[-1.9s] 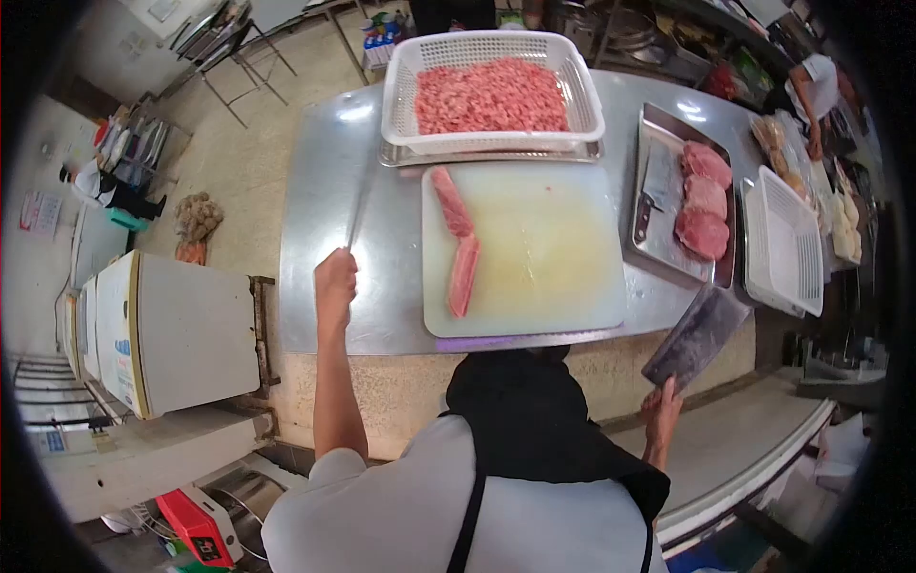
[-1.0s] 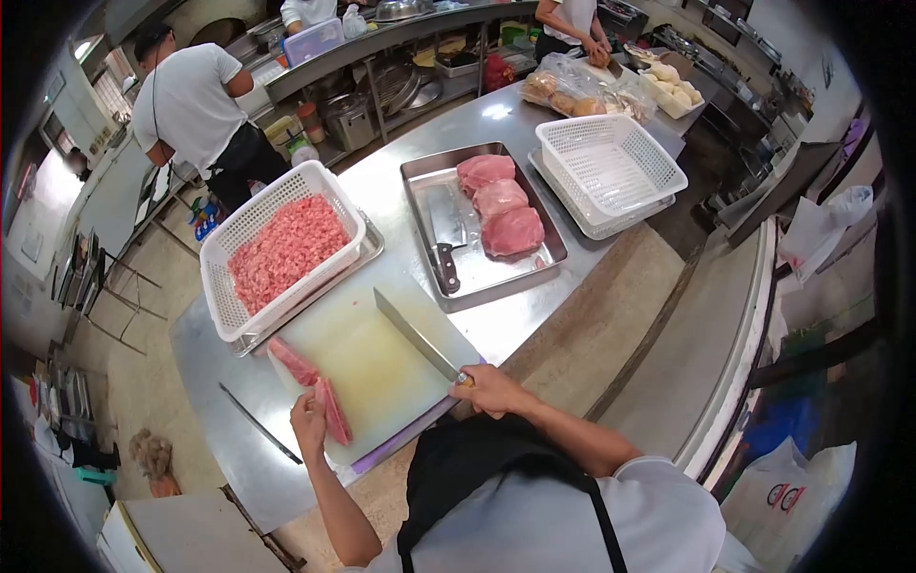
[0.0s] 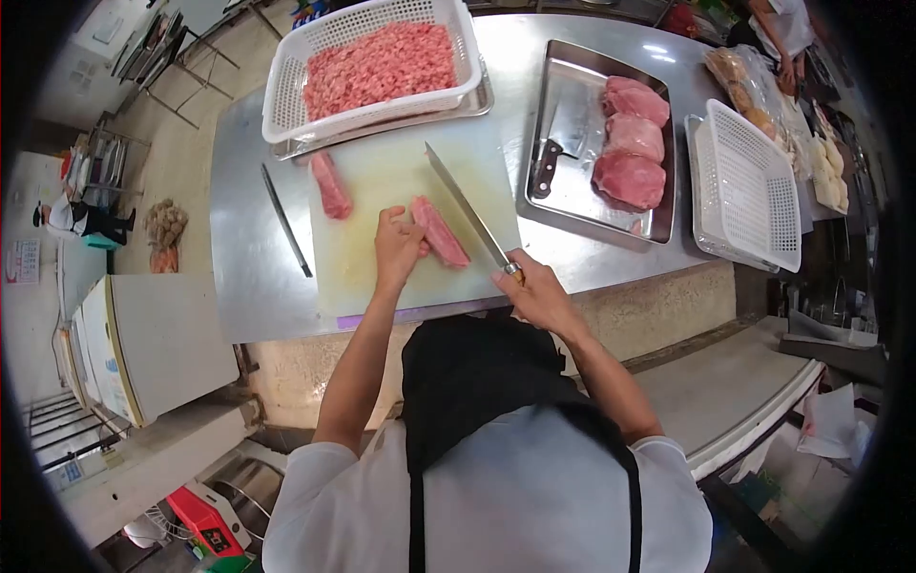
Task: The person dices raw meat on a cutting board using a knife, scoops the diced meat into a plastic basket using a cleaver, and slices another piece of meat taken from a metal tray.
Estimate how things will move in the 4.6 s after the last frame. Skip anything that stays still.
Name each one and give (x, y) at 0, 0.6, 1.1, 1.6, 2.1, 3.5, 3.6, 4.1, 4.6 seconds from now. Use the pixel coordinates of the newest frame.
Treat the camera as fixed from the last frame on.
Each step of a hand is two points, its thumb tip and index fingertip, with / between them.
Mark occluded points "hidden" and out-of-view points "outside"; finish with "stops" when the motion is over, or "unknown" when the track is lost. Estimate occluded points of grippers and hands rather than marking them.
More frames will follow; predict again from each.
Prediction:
cleaver with wooden handle: (468, 211) (436, 223) (423, 201) (427, 218) (420, 208) (489, 199) (496, 198) (442, 207) (500, 199)
piece of raw pork: (439, 232) (438, 231) (444, 224) (443, 223) (441, 220) (447, 209) (451, 205) (426, 225) (416, 234)
left hand: (423, 226)/(409, 214) (426, 233)/(430, 217) (426, 227)/(430, 214) (424, 232)/(428, 219) (415, 220)/(421, 210) (474, 218)/(418, 183) (467, 221)/(433, 173) (431, 246)/(418, 200) (295, 248)/(282, 248)
right hand: (495, 278)/(505, 267) (476, 294)/(486, 290) (454, 273)/(470, 269) (457, 296)/(475, 291) (451, 277)/(468, 272) (502, 276)/(517, 264) (509, 278)/(516, 279) (468, 280)/(486, 269) (481, 292)/(493, 305)

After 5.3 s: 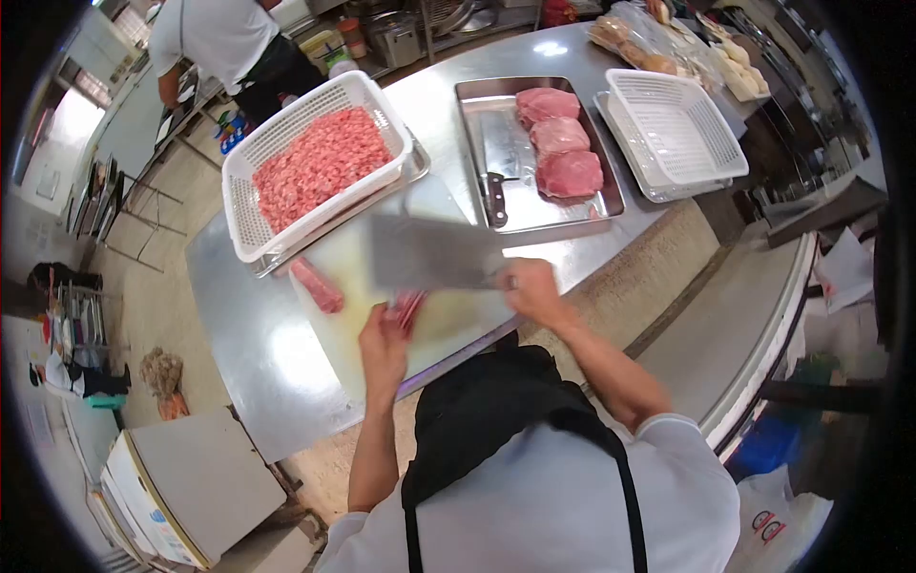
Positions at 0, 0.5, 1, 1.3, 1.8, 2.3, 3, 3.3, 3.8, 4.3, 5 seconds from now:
cleaver with wooden handle: (434, 254) (423, 281) (474, 236) (510, 267) (511, 261) (475, 235) (433, 262) (442, 256) (436, 261) (398, 249) (391, 255)
knife sharpening steel: (401, 236) (449, 222) (430, 258) (375, 246) (346, 227) (414, 245) (269, 362) (285, 363) stops
piece of raw pork: (406, 305) (406, 305) (406, 305) (406, 305) (406, 305) (406, 305) (406, 305) (406, 305) (411, 287) (424, 280) (426, 281)
left hand: (390, 314)/(397, 309) (399, 316)/(405, 303) (385, 309)/(393, 311) (341, 308)/(351, 306) (321, 301)/(336, 296) (394, 292)/(399, 290) (286, 397)/(278, 394) (374, 321)/(352, 303) (412, 294)/(401, 282) (409, 281)/(407, 269) (408, 284)/(406, 272)
right hand: (502, 287)/(502, 284) (508, 298)/(504, 293) (545, 263)/(554, 261) (546, 286)/(551, 279) (557, 299)/(574, 303) (527, 278)/(534, 275) (486, 322)/(497, 309) (494, 306)/(493, 292) (494, 307)/(498, 301) (449, 285)/(457, 286) (436, 298)/(454, 306)

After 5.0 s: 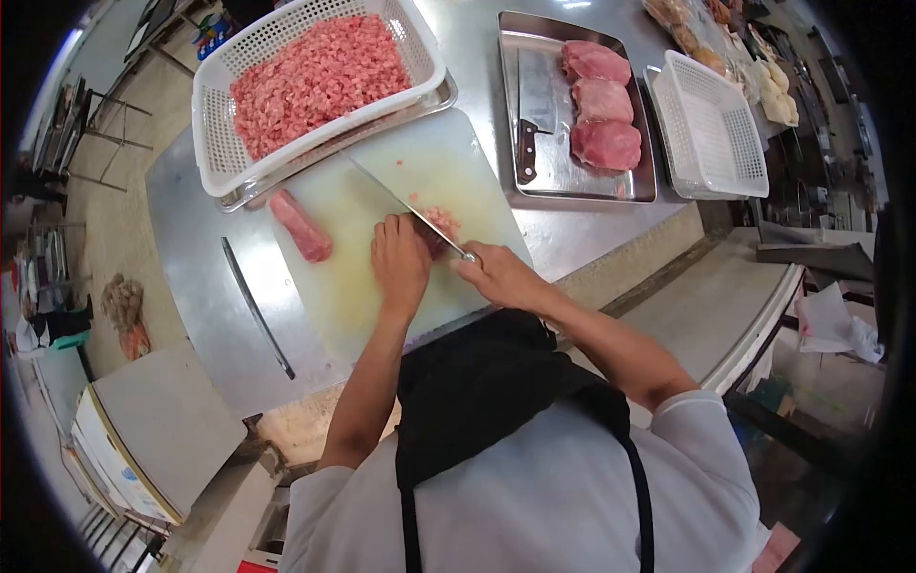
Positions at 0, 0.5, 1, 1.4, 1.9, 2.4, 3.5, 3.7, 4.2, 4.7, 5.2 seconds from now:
cleaver with wooden handle: (402, 203) (392, 205) (401, 218) (397, 224) (391, 230) (383, 233) (420, 227) (417, 228) (395, 222) (374, 218) (374, 226)
left hand: (414, 237)/(413, 223) (406, 241)/(407, 229) (406, 242)/(404, 230) (403, 250)/(398, 238) (398, 246)/(397, 236) (392, 251)/(389, 246) (404, 244)/(393, 222) (396, 232)/(395, 220) (394, 235)/(390, 226) (385, 245)/(386, 230) (387, 246)/(386, 235)
right hand: (456, 266)/(469, 273) (444, 261)/(455, 253) (455, 282)/(468, 276) (455, 291)/(467, 282) (442, 286)/(457, 283) (431, 283)/(443, 275) (480, 298)/(485, 298) (471, 295)/(479, 294) (442, 285)/(452, 278) (419, 281)/(431, 268) (409, 279)/(425, 270)

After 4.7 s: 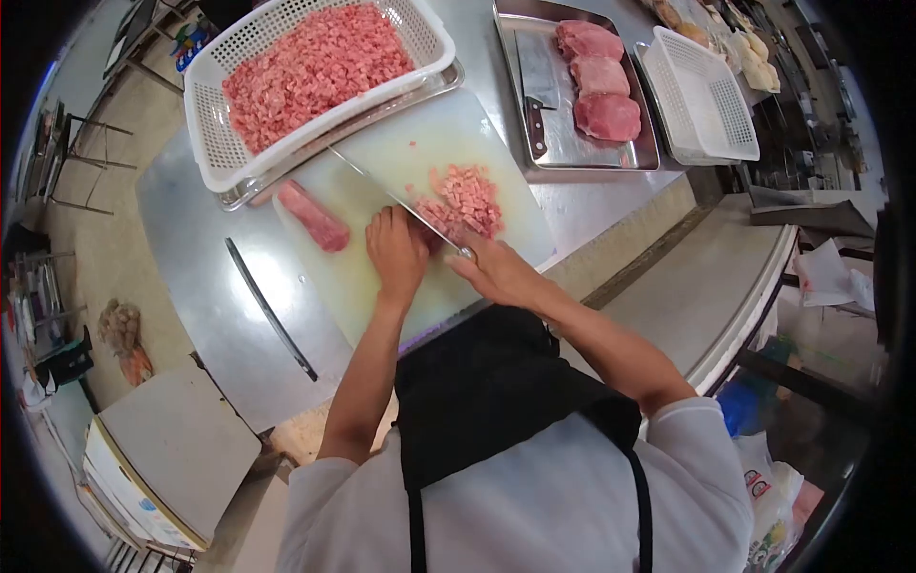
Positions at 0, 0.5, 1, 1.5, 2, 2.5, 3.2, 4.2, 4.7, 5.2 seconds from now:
cleaver with wooden handle: (396, 199) (397, 207) (393, 205) (392, 210) (379, 217) (366, 214) (434, 259) (504, 194) (472, 203) (495, 206)
piece of raw pork: (458, 205) (456, 207) (455, 208) (453, 208) (452, 211) (452, 211) (468, 204) (462, 203) (451, 185) (303, 124)
left hand: (406, 227)/(407, 212) (409, 228)/(407, 217) (402, 237)/(402, 225) (403, 246)/(402, 234) (394, 258)/(397, 247) (390, 262)/(396, 253) (461, 216)/(442, 173) (490, 218)/(458, 174) (476, 186)/(436, 154) (326, 122)/(322, 123)
right hand: (451, 258)/(458, 246) (440, 258)/(452, 249) (437, 268)/(446, 260) (441, 270)/(459, 279) (429, 283)/(450, 297) (417, 278)/(432, 288) (509, 311)/(511, 295) (536, 262)/(529, 263) (513, 279)/(512, 287) (536, 297)/(526, 285)

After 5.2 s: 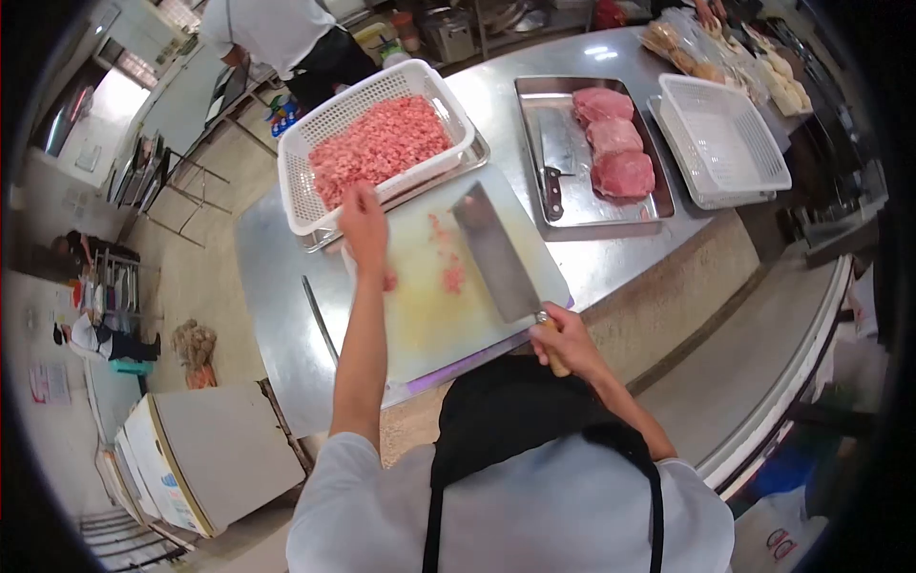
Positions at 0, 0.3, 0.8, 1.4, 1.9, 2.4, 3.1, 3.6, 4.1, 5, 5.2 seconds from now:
cleaver with wooden handle: (495, 254) (540, 280) (473, 290) (484, 264) (519, 258) (507, 255) (485, 273) (465, 278) (419, 259) (417, 265) (406, 257)
piece of raw pork: (388, 276) (388, 276) (388, 276) (388, 276) (388, 276) (370, 256) (458, 282) (457, 282) (452, 279) stops
left hand: (373, 190)/(372, 191) (451, 222)/(436, 201) (464, 263)/(435, 241) (332, 171)/(332, 165) (331, 189)/(322, 186) (379, 265)/(372, 258) (428, 281)/(428, 271) (430, 281)/(426, 265) (429, 281)/(427, 270) (427, 280)/(427, 275) (427, 283)/(427, 279)
right hand: (530, 330)/(525, 321) (567, 345)/(560, 341) (500, 345)/(500, 344) (526, 331)/(520, 322) (555, 319)/(551, 316) (556, 309)/(551, 296) (541, 306)/(553, 309) (524, 313)/(532, 310) (468, 296)/(473, 282) (467, 299)/(477, 289) (455, 295)/(465, 287)

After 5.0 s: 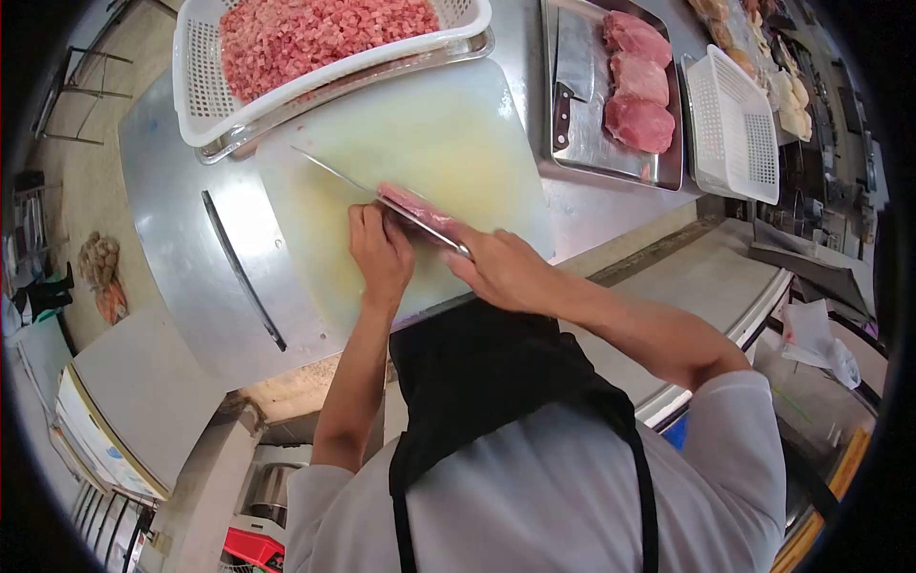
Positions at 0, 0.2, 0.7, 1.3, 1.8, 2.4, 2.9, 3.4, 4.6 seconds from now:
cleaver with wooden handle: (376, 198) (360, 185) (397, 214) (391, 211) (395, 232) (387, 230) (389, 193) (479, 177) (493, 179)
piece of raw pork: (421, 215) (412, 212) (427, 220) (428, 219) (425, 221) (425, 220) (422, 219) (429, 218) (453, 206)
left hand: (386, 215)/(385, 208) (385, 219)/(386, 215) (383, 221)/(384, 210) (383, 219)/(386, 209) (378, 230)/(380, 217) (379, 231)/(380, 222) (383, 216)/(378, 210) (425, 223)/(377, 201) (428, 216)/(450, 194)
right hand: (450, 259)/(461, 241) (435, 254)/(445, 236) (477, 291)/(494, 283) (460, 287)/(476, 274) (473, 314)/(491, 301) (455, 305)/(470, 283) (465, 279)/(468, 250) (522, 259)/(523, 241) (535, 250)/(532, 251)

